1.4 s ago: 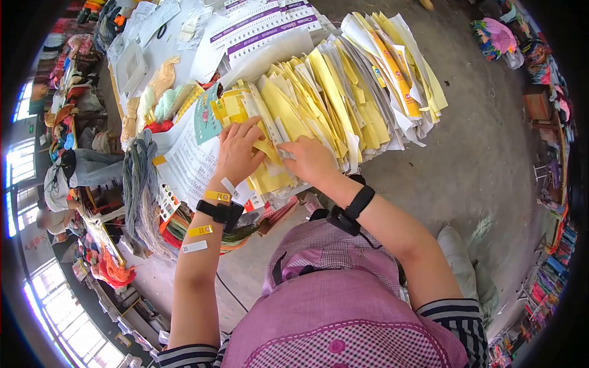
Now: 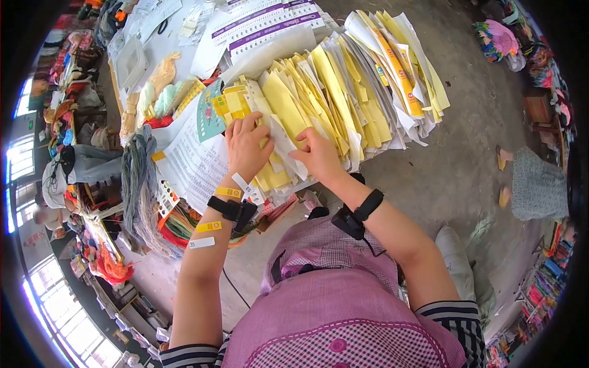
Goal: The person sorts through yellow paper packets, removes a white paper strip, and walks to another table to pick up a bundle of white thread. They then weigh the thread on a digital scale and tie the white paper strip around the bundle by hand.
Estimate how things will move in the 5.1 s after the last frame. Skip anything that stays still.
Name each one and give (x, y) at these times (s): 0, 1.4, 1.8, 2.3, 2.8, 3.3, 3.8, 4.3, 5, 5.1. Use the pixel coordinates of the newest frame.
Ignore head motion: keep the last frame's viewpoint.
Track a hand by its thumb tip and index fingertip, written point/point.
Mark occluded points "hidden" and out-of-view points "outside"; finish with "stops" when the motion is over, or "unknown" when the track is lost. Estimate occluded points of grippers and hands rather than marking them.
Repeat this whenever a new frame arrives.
left hand: (271, 141)/(267, 136) (272, 143)/(277, 116) (253, 128)/(262, 118) (276, 143)/(284, 139) (287, 151)/(288, 141) (279, 147)/(285, 137) (283, 150)/(282, 149) (291, 152)/(282, 146) (283, 148)/(275, 147) (283, 148)/(275, 146)
right hand: (292, 155)/(301, 141) (297, 155)/(296, 148) (266, 178)/(275, 149) (310, 168)/(311, 155) (304, 168)/(299, 153) (308, 165)/(310, 152) (307, 166)/(311, 163) (312, 166)/(312, 164) (298, 168)/(312, 161) (298, 165)/(312, 158)

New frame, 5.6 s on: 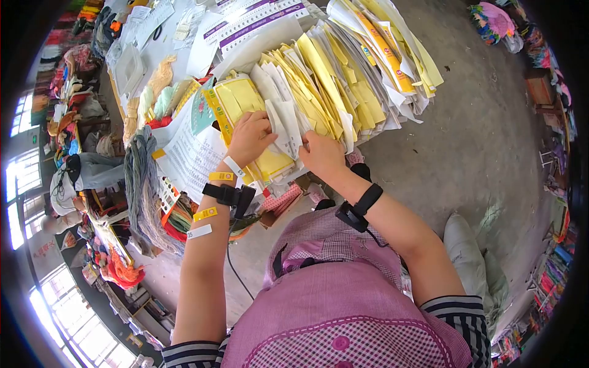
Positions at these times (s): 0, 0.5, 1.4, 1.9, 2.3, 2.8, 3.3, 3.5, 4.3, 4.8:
left hand: (275, 137)/(267, 135) (267, 151)/(276, 133) (270, 138)/(275, 124) (266, 126)/(268, 116) (263, 129)/(268, 118) (265, 131)/(269, 123) (265, 134)/(268, 128) (265, 135)/(271, 131) (273, 135)/(279, 129) (270, 139)/(273, 135)
right hand: (303, 148)/(307, 144) (306, 147)/(310, 144) (294, 144)/(295, 130) (286, 157)/(280, 147) (299, 143)/(301, 123) (297, 145)/(300, 129) (300, 148)/(296, 130) (300, 151)/(290, 141) (299, 159)/(293, 154) (308, 152)/(305, 141)

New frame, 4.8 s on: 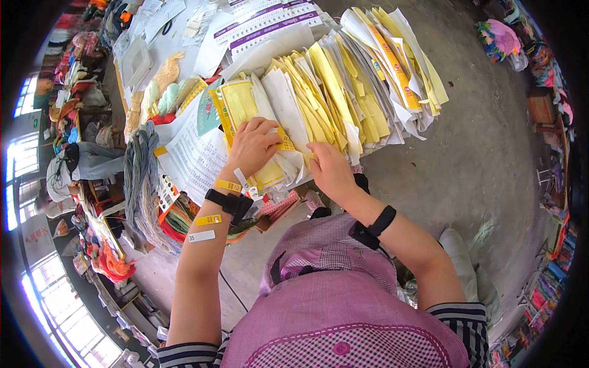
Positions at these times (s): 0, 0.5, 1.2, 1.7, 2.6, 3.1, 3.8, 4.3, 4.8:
left hand: (275, 146)/(278, 142) (277, 144)/(282, 128) (271, 141)/(272, 134) (270, 141)/(275, 127) (265, 139)/(274, 117) (265, 139)/(276, 113) (269, 142)/(278, 129) (267, 141)/(272, 131) (265, 143)/(273, 126)
right hand: (312, 161)/(309, 150) (298, 172)/(293, 154) (296, 177)/(288, 158) (306, 152)/(309, 142) (301, 156)/(306, 141) (296, 159)/(296, 143) (289, 168)/(286, 151) (308, 154)/(312, 133) (292, 167)/(287, 150)

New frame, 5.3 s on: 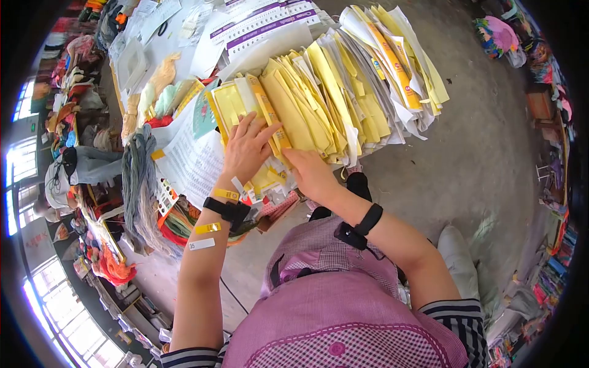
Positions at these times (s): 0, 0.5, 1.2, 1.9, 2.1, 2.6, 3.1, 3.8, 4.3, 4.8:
right hand: (298, 171)/(290, 152) (293, 174)/(285, 155) (322, 147)/(318, 126) (301, 166)/(289, 148) (309, 155)/(308, 129) (303, 148)/(305, 135) (296, 155)/(293, 140) (294, 161)/(292, 146) (301, 139)/(305, 128) (302, 134)/(304, 133)

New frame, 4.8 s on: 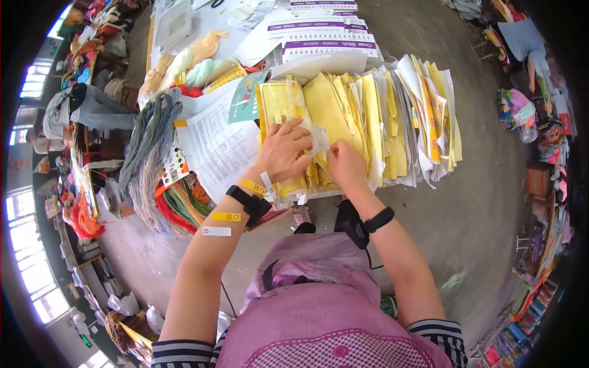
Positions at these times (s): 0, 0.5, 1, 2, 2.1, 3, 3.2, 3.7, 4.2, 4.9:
small white numbered label sheet: (319, 139) (323, 133) (330, 135) (341, 132) (337, 134) (328, 142) (362, 130) (318, 155) (323, 133) hidden
white paper strip: hidden hidden hidden hidden hidden (319, 135) (314, 125) (310, 120) (307, 122) (318, 133)
left hand: (303, 157)/(309, 145) (315, 147)/(320, 138) (320, 150)/(323, 143) (326, 145)/(330, 129) (330, 149)/(331, 137) (316, 141)/(319, 137) (308, 129)/(309, 127) (301, 124)/(301, 125) (298, 124)/(299, 125) (303, 133)/(302, 133)
right hand: (330, 152)/(333, 151) (326, 149)/(329, 146) (327, 150)/(327, 149) (346, 145)/(351, 149) (336, 150)/(338, 151) (335, 149)/(334, 145) (372, 137)/(371, 132) (322, 169)/(337, 160) (311, 152)/(322, 145) (320, 142)/(326, 126)

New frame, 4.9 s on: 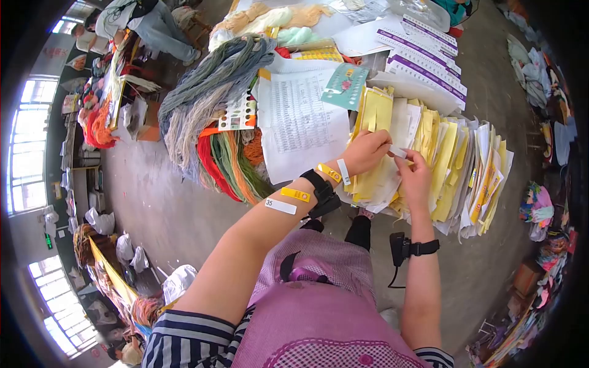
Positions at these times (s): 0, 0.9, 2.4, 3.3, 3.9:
white paper strip: (398, 152) (360, 159) (327, 172) (333, 178) (355, 178)
left hand: (388, 146)/(386, 145) (391, 157)/(389, 154) (354, 151)/(363, 144) (358, 158)/(363, 148) (373, 155)/(373, 149)
right hand: (394, 160)/(403, 148) (371, 169)/(370, 160) (386, 189)/(401, 171) (381, 168)/(389, 159) (382, 162)/(392, 154)

